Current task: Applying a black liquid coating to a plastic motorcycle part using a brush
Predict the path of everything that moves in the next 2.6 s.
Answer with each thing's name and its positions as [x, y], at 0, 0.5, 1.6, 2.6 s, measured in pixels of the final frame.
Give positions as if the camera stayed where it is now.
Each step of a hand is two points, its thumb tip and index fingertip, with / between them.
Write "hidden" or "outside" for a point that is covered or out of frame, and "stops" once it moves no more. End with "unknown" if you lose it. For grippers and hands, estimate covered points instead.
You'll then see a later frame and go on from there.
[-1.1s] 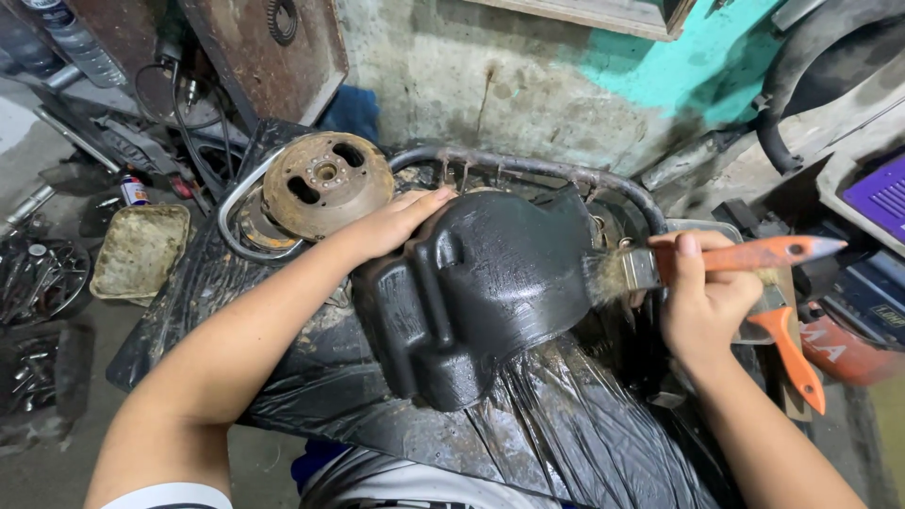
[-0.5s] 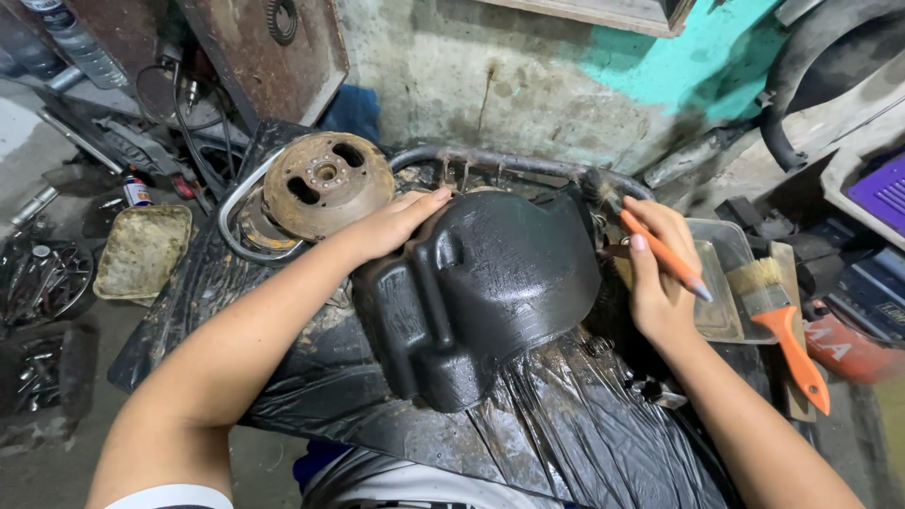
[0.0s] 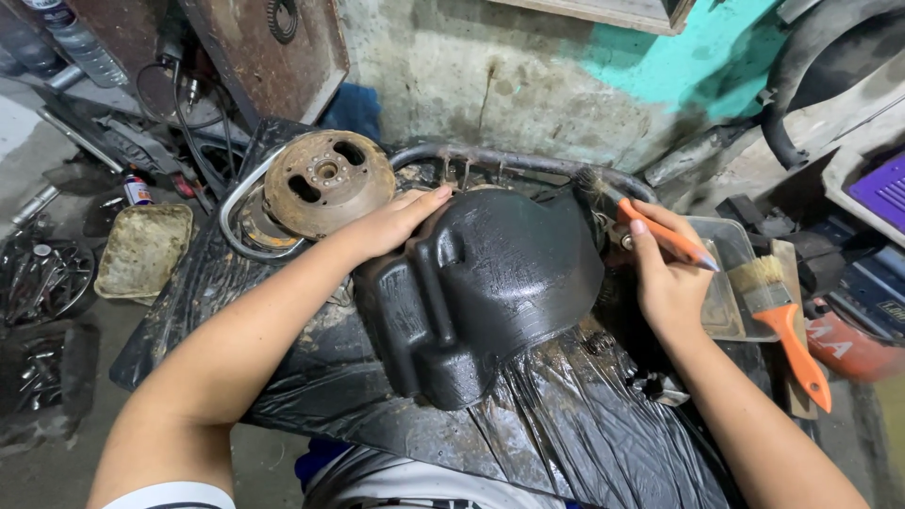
orange-handled paintbrush with dark wet bristles: [652, 229] [694, 254] [634, 247] [622, 207]
right hand: [635, 220]/[639, 203] [710, 248]/[689, 248] [561, 262]/[570, 265] [610, 231]/[569, 216]

